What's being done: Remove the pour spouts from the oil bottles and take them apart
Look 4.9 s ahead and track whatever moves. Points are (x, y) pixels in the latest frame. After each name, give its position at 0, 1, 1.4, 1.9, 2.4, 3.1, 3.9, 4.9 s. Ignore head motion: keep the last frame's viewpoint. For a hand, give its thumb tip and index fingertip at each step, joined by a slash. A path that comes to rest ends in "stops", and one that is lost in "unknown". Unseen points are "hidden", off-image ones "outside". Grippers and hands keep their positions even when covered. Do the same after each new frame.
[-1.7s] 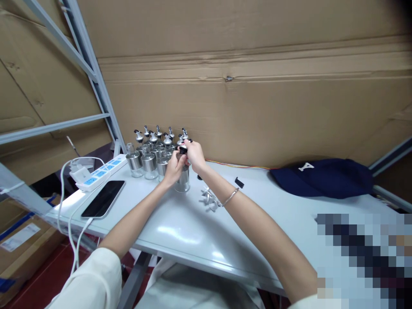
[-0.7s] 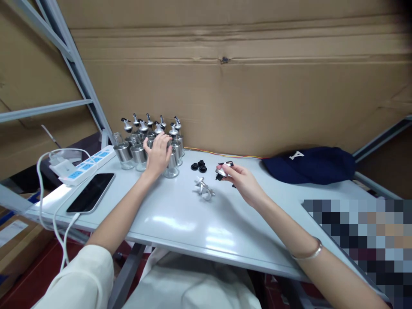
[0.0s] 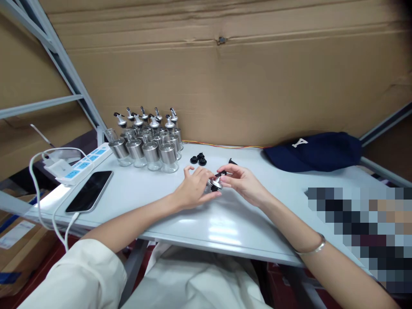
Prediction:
silver pour spout body: (216, 183) (212, 189) (209, 192) (212, 200) (212, 195) (210, 193) (209, 192) (206, 189)
black spout lever: (220, 174) (220, 184) (216, 188) (220, 196) (232, 169) (232, 168) (232, 163) hidden
small black spout tip: (225, 173) hidden hidden hidden (223, 188) (221, 187) (220, 186) (217, 182)
black rubber spout stopper: (214, 187) (207, 193) (204, 195) (208, 204) (205, 199) (203, 197) (202, 195) (201, 193)
left hand: (221, 193)/(214, 179) (218, 194)/(208, 186) (216, 193)/(212, 189) (216, 199)/(208, 201) (217, 194)/(210, 193) (215, 192)/(210, 192) (215, 191)/(210, 191) (217, 194)/(206, 190)
right hand: (220, 178)/(218, 173) (217, 186)/(216, 183) (214, 191)/(213, 189) (210, 196)/(225, 200) (234, 159)/(229, 168) (234, 167)/(234, 170) (240, 168)/(233, 168) (219, 182)/(213, 173)

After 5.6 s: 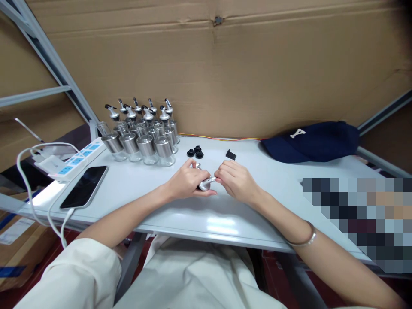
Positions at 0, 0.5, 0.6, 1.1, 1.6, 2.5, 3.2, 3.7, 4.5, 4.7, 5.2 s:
silver pour spout body: (205, 184) (210, 177) (209, 177) (206, 176) (206, 176) (207, 177) (206, 176) (206, 177) (213, 181) (212, 186) (212, 185)
small black spout tip: hidden hidden hidden (239, 150) (243, 165) (237, 170) hidden hidden (241, 172) stops
black rubber spout stopper: (199, 186) hidden hidden hidden hidden hidden hidden hidden (207, 180) (206, 185) (207, 183)
left hand: (216, 194)/(205, 183) (211, 176)/(210, 172) (211, 177)/(209, 173) (204, 171)/(207, 173) (204, 173)/(208, 174) (205, 174)/(209, 174) (207, 176)/(209, 173) (211, 183)/(211, 168) (210, 183)/(210, 177) (209, 190)/(208, 183) (210, 190)/(205, 183)
right hand: (215, 178)/(216, 183) (219, 174)/(220, 184) (219, 172)/(223, 184) (236, 150)/(237, 150) (242, 165)/(243, 167) (236, 173)/(236, 171) (227, 166)/(227, 162) (208, 182)/(208, 177) (213, 180)/(218, 189) (214, 184)/(224, 194) (213, 185)/(220, 197)

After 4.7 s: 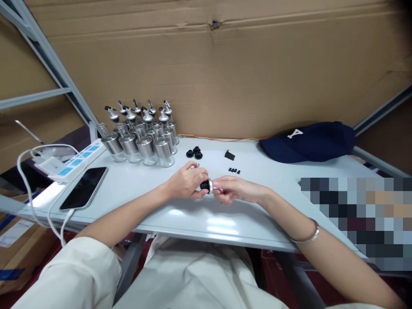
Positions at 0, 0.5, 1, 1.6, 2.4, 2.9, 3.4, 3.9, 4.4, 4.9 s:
silver pour spout body: (210, 186) (211, 185) (208, 178) (207, 174) (211, 176) (211, 176) (229, 155) (219, 155) (215, 165) (211, 175)
black rubber spout stopper: (205, 185) (205, 183) (203, 177) (203, 173) (206, 176) (204, 176) (196, 157) (191, 157) stops
left hand: (208, 190)/(206, 183) (208, 190)/(204, 183) (204, 178)/(198, 177) (202, 171)/(196, 176) (206, 169)/(196, 180) (209, 167)/(192, 181) (196, 159)/(193, 160) (187, 159)/(191, 155) (188, 161)/(195, 159) (206, 179)/(208, 168)
right hand: (212, 184)/(222, 194) (212, 185)/(219, 197) (209, 178)/(218, 190) (208, 177)/(217, 185) (215, 179)/(214, 177) (223, 176)/(211, 177) (234, 160)/(228, 152) (224, 161)/(226, 162) (218, 169)/(222, 172) (215, 180)/(218, 180)

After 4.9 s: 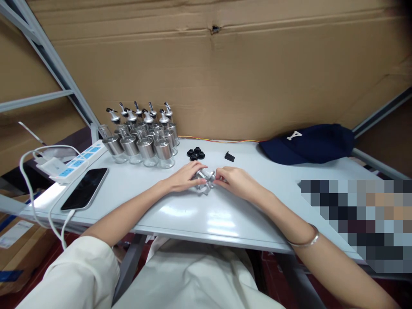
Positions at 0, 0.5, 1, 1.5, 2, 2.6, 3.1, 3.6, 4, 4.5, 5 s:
glass oil bottle with steel sleeve: (169, 138) (169, 138) (169, 138) (169, 138) (167, 137) (170, 135) (169, 135) (159, 153) (160, 149) (147, 145) (147, 145)
silver and black pour spout: (164, 118) (164, 118) (164, 118) (164, 118) (163, 119) (168, 117) (167, 96) (157, 129) stops
glass oil bottle with pour spout: (150, 130) (150, 130) (150, 130) (150, 130) (149, 131) (141, 126) (107, 100) (135, 151) (141, 147) (137, 145) (137, 145)
glass oil bottle with pour spout: (119, 129) (119, 129) (119, 129) (119, 129) (119, 129) (119, 129) (119, 129) (119, 129) (119, 129) (115, 127) (107, 119)
glass oil bottle with pour spout: (135, 129) (135, 129) (135, 129) (135, 129) (135, 129) (135, 129) (135, 129) (135, 129) (137, 125) (139, 120) (134, 121)
left hand: (206, 180)/(209, 169) (207, 191)/(209, 171) (204, 183)/(208, 168) (152, 128)/(150, 117) (151, 120)/(146, 112) (145, 105)/(143, 108) (42, 36)/(61, 49) (130, 123)/(135, 128) (138, 122)/(141, 124) (116, 119)/(111, 116) (98, 96)/(99, 102)
right hand: (215, 181)/(218, 181) (217, 179)/(212, 181) (214, 186)/(222, 189) (211, 167)/(212, 171) (170, 125)/(167, 116) (168, 126)/(166, 114) (166, 109)/(164, 88) (156, 137)/(156, 125) (158, 138)/(160, 126) (134, 113)/(129, 108) (125, 102)/(125, 99)

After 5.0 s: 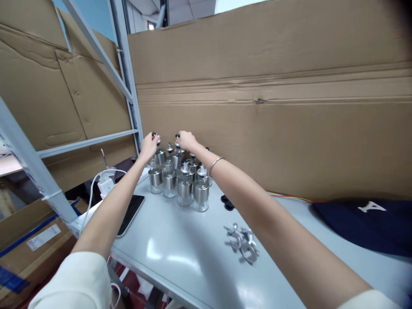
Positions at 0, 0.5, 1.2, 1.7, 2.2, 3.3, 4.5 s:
glass oil bottle with steel sleeve: (201, 194) (201, 194) (201, 194) (207, 190) (202, 189) (205, 200) outside
silver and black pour spout: (202, 172) (202, 172) (202, 172) (202, 170) (199, 167) (199, 173) (280, 267)
glass oil bottle with pour spout: (160, 154) (139, 159) (155, 173) (156, 173) (157, 173) (160, 177) (160, 177)
glass oil bottle with pour spout: (178, 158) (158, 166) (167, 177) (173, 179) stops
left hand: (158, 137)/(157, 140) (127, 122)/(132, 131) (156, 151)/(157, 158) unknown
right hand: (177, 143)/(177, 140) (157, 127)/(156, 126) (166, 164)/(163, 158) (185, 191)/(207, 164) (192, 198)/(210, 171) (198, 176)/(197, 175) (303, 292)/(300, 275)

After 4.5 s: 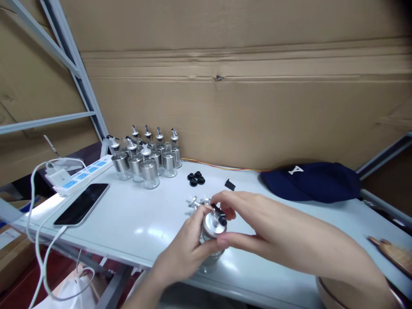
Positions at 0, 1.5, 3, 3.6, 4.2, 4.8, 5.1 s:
glass oil bottle with steel sleeve: (210, 249) (231, 270) (168, 173) stops
silver and black pour spout: (216, 222) (228, 229) (235, 189) (226, 187) (216, 192) (215, 197) (216, 199)
left hand: (224, 236)/(222, 220) (233, 249)/(236, 236) (169, 150)/(169, 148) (231, 209)/(231, 189) (222, 204)/(221, 196) (231, 219)/(216, 207) (231, 221)/(217, 211)
right hand: (216, 235)/(219, 224) (220, 217)/(245, 237) (233, 178)/(255, 200) (222, 191)/(225, 197) (224, 196)/(225, 201) (223, 205)/(231, 209) (224, 207)/(229, 207)

